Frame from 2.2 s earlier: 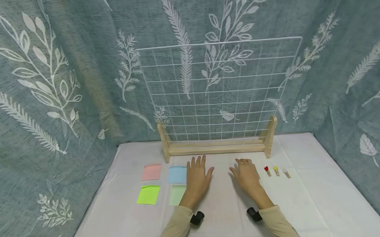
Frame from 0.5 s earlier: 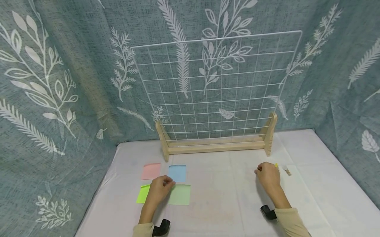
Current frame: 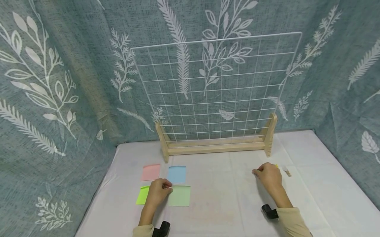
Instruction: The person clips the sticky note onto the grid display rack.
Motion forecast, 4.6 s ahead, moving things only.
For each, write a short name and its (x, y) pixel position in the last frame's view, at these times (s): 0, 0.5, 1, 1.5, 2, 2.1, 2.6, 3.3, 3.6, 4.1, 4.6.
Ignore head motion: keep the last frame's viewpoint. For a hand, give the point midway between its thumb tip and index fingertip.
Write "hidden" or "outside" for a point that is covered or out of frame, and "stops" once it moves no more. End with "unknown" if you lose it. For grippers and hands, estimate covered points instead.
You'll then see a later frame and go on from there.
pale green sticky note: (180, 196) (180, 196) (182, 193) (185, 186) (186, 179) (185, 178) (183, 171) (182, 157) (180, 155) (177, 145) (174, 138)
green heart clothespin: (254, 172) (254, 173) (250, 172) (246, 164) (243, 154) (241, 152) (235, 141) (234, 129) (233, 126) (232, 115) (229, 108)
left hand: (165, 186) (166, 185) (167, 183) (169, 176) (169, 170) (169, 169) (168, 162) (164, 149) (163, 146) (160, 136) (157, 128)
right hand: (246, 170) (245, 170) (240, 168) (237, 161) (233, 151) (232, 149) (225, 138) (224, 126) (223, 124) (221, 113) (219, 107)

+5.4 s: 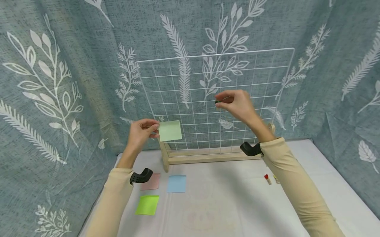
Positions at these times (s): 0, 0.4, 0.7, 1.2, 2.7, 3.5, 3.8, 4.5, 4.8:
pale green sticky note: (170, 131) (170, 127) (169, 119) (169, 110) (162, 85) (165, 77) (163, 78) (160, 74) (160, 74)
green heart clothespin: (217, 103) (211, 97) (202, 90) (194, 83) (166, 50) (162, 55) (163, 55) (161, 57) (160, 57)
left hand: (154, 124) (153, 120) (152, 112) (152, 103) (144, 79) (146, 70) (144, 72) (143, 70) (143, 68)
right hand: (207, 102) (201, 96) (194, 89) (186, 82) (157, 48) (152, 53) (154, 53) (152, 54) (151, 54)

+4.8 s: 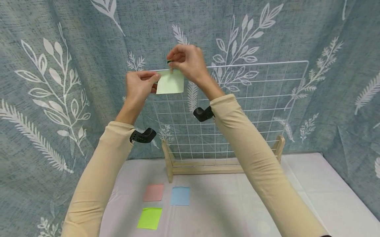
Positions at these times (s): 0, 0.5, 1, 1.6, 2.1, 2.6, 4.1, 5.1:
left hand: (153, 75) (152, 76) (157, 87) (158, 97) (162, 111) (170, 131) (167, 174) (172, 177)
right hand: (162, 63) (160, 62) (172, 63) (178, 91) (194, 104) (212, 121) (259, 165) (282, 178)

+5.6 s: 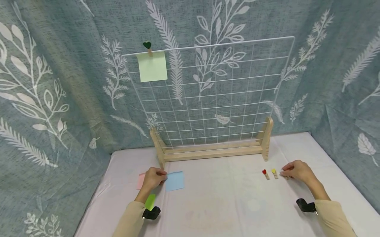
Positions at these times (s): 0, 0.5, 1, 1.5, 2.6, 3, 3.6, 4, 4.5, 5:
light blue sticky note: (175, 181) (175, 182) (176, 181) (176, 175) (175, 163) (177, 160) (178, 151) (181, 147) (182, 137) (185, 124)
white heart clothespin: (283, 174) (281, 177) (282, 173) (275, 163) (248, 143) (245, 146) (230, 140) (223, 137) (215, 114) (206, 98)
left hand: (160, 174) (160, 174) (160, 173) (161, 167) (159, 154) (160, 151) (161, 143) (163, 139) (163, 128) (166, 116)
right hand: (272, 170) (272, 169) (272, 164) (265, 152) (244, 133) (240, 131) (227, 124) (220, 121) (215, 108) (209, 95)

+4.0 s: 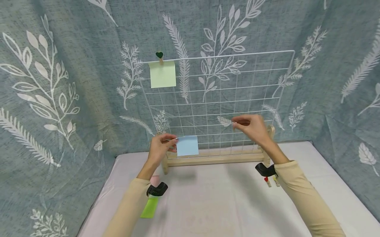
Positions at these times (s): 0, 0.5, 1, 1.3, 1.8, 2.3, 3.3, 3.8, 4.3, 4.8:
light blue sticky note: (187, 145) (189, 136) (191, 124) (193, 122) (194, 116) (199, 106) (192, 87) (195, 78) (195, 72) (197, 68)
white heart clothespin: (233, 126) (230, 113) (224, 101) (222, 99) (219, 88) (217, 78) (217, 70) (204, 57) (196, 53) (195, 51)
left hand: (171, 138) (172, 128) (174, 116) (176, 113) (177, 106) (181, 95) (173, 79) (176, 70) (174, 66) (176, 63)
right hand: (223, 122) (220, 110) (214, 98) (212, 95) (209, 85) (208, 74) (208, 66) (196, 54) (187, 49) (186, 47)

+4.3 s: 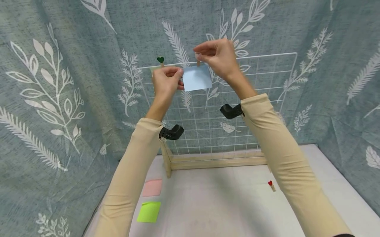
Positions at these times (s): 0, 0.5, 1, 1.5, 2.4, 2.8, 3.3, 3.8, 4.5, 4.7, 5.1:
left hand: (176, 72) (178, 69) (177, 67) (178, 70) (181, 84) (180, 93) (179, 108) (179, 124) (174, 138) (171, 142) (160, 152)
right hand: (189, 54) (187, 53) (187, 55) (187, 54) (200, 76) (207, 87) (216, 107) (221, 123) (232, 140) (236, 144) (248, 157)

